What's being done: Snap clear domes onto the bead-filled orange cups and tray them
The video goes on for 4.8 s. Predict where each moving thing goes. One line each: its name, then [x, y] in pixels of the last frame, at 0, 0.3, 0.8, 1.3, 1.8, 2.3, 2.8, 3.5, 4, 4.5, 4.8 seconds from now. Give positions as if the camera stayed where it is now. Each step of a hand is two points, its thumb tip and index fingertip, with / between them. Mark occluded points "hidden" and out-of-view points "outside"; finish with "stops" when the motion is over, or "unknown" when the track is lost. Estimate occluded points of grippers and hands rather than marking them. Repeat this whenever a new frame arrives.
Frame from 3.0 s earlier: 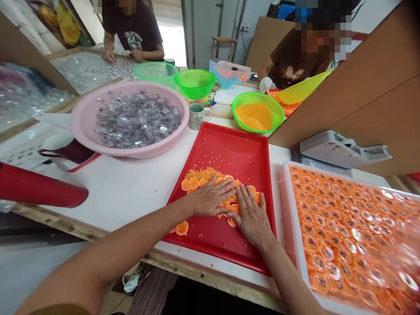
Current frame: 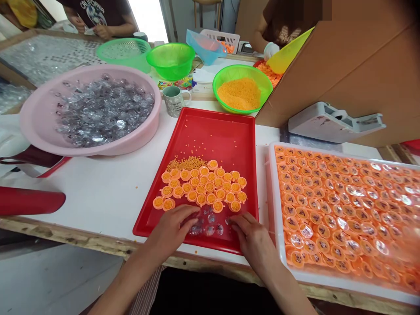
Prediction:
bead-filled orange cup: [236, 207] [236, 207] [236, 207] [238, 205] [243, 228] [245, 223] [249, 224] [253, 221] [418, 271] [340, 260] [310, 254]
clear plastic dome: hidden hidden [236, 228] [245, 237] [250, 228] [246, 221] [250, 221] [254, 219] [418, 271] [341, 260] [310, 254]
left hand: [196, 218]/[201, 211] [215, 216]/[223, 218] [236, 232]/[237, 215] [237, 208]/[240, 215] [250, 238]/[247, 228] [249, 234]/[254, 228] [247, 230]/[253, 225] [243, 224]/[243, 213] unknown
right hand: [240, 225]/[228, 222] [239, 226]/[230, 231] [239, 229]/[238, 226] [247, 235]/[248, 242] [253, 229]/[252, 228] [251, 229]/[251, 233] [253, 230]/[255, 220] [267, 229]/[266, 222] outside/[419, 271] [353, 262]/[354, 268] [318, 254]/[315, 260]

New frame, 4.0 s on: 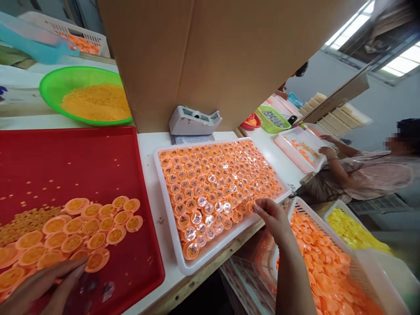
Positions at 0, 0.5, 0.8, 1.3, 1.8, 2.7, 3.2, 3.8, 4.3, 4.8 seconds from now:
bead-filled orange cup: [251, 207] [218, 234] [201, 246] hidden hidden hidden hidden hidden hidden hidden
bead-filled orange cup: [97, 260] [97, 260] [97, 260] [96, 268] [71, 297] [115, 290] [112, 284] [107, 282] [103, 277] outside
clear plastic dome: [251, 207] [218, 234] [201, 246] hidden hidden hidden hidden hidden hidden hidden
clear plastic dome: hidden hidden hidden hidden hidden [124, 281] [114, 280] [109, 278] [129, 263] [122, 289]
right hand: [251, 205]/[253, 206] [223, 231]/[225, 233] [204, 242]/[205, 247] [127, 291]/[119, 310] [116, 303]/[104, 308] [119, 282]/[118, 288] [121, 281]/[112, 285] [118, 279]/[108, 284] [117, 265]/[123, 265] [23, 234]/[28, 229]

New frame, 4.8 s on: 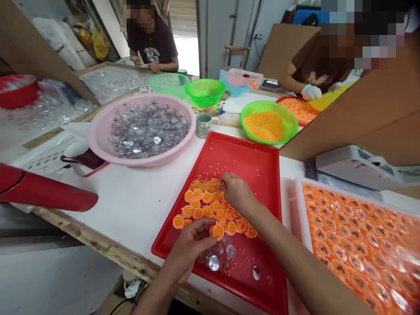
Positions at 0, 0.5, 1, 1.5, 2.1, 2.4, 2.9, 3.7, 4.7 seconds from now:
bead-filled orange cup: [217, 232] [195, 224] [205, 218] [210, 220] [210, 214] [210, 214] [225, 238] [237, 259] [264, 268]
clear plastic dome: [256, 273] [256, 273] [256, 273] [256, 273] [256, 273] [256, 273] [256, 273] [258, 276] [266, 267]
left hand: [221, 236]/[218, 223] [196, 227]/[194, 216] [207, 221]/[206, 212] [213, 224]/[210, 211] [214, 216]/[213, 206] [213, 217]/[211, 205] [229, 237]/[228, 227] [247, 263]/[242, 247] [267, 281]/[274, 263]
right hand: [224, 187]/[223, 185] [196, 181]/[200, 176] [208, 205]/[203, 203] [213, 194]/[212, 193] [216, 211]/[208, 212] [217, 198]/[212, 197] [258, 239]/[251, 243] [265, 285]/[258, 284] [270, 274]/[273, 279]

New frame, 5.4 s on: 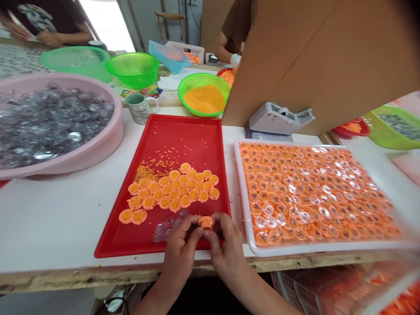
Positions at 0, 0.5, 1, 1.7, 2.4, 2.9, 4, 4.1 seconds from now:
bead-filled orange cup: [206, 223] [304, 232] [286, 234] hidden hidden hidden hidden hidden
bead-filled orange cup: [214, 193] [214, 193] [208, 206] [198, 229] [167, 225] [153, 225] [191, 221] [192, 222]
clear plastic dome: [206, 221] [305, 232] [286, 234] hidden hidden hidden hidden hidden
clear plastic dome: hidden hidden hidden hidden hidden [167, 239] [195, 226] [195, 226]
left hand: [201, 227]/[204, 222] [214, 193]/[219, 191] unknown
right hand: [206, 229]/[207, 224] [306, 231]/[309, 230] [289, 231]/[285, 237] [196, 224]/[201, 225] [198, 223]/[194, 224] [173, 238]/[168, 241] [197, 219]/[196, 213] [195, 222]/[196, 213]

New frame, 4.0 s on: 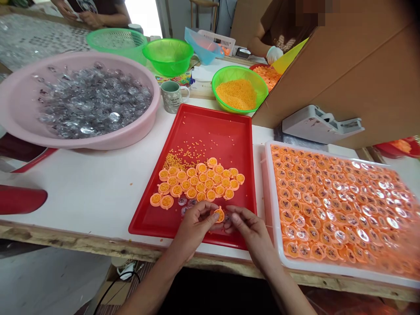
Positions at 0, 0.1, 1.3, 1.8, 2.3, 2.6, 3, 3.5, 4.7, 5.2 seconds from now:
bead-filled orange cup: [219, 215] [220, 216] [226, 216] [232, 215] [237, 218] [235, 219] [369, 249] [333, 252] hidden hidden
bead-filled orange cup: hidden hidden [210, 194] [210, 194] [210, 194] [210, 194] [210, 194] [210, 194] [215, 208] [219, 217]
clear plastic dome: [227, 220] [228, 221] [230, 220] [232, 214] [237, 216] [235, 216] [369, 249] [333, 252] hidden hidden
left hand: [222, 211]/[220, 211] [223, 212]/[220, 211] [226, 212]/[227, 206] [233, 224]/[238, 214] [234, 223]/[239, 212] [233, 221]/[236, 214] [255, 227]/[251, 217] [219, 205]/[219, 205] [217, 210]/[218, 207] [224, 223]/[229, 215]
right hand: [231, 214]/[227, 208] [229, 217]/[227, 209] [234, 219]/[235, 218] [235, 220]/[240, 221] [242, 224]/[240, 213] [241, 228]/[239, 220] [367, 248]/[368, 246] [336, 252]/[333, 250] [236, 227]/[237, 223] [242, 227]/[242, 224]

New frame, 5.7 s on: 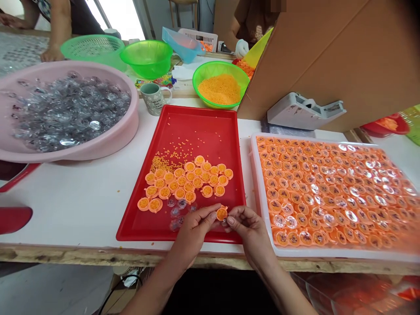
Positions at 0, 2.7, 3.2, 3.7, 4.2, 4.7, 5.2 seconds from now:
bead-filled orange cup: [222, 214] [331, 236] [326, 231] [336, 231] hidden hidden hidden
bead-filled orange cup: [190, 197] [209, 195] [196, 205] [202, 203] [195, 210] [209, 213] [211, 215]
clear plastic dome: [225, 219] [333, 236] [326, 232] [338, 231] hidden hidden hidden
left hand: [217, 212]/[223, 206] [212, 194]/[210, 191] [201, 208]/[200, 201] [210, 205]/[206, 197] [199, 215]/[198, 203] [208, 217]/[213, 205] [212, 220]/[216, 208]
right hand: [228, 217]/[230, 217] [333, 233]/[330, 230] [333, 233]/[326, 228] [344, 227]/[335, 223] [205, 216]/[197, 217] [223, 215]/[224, 212] [226, 218]/[226, 212]

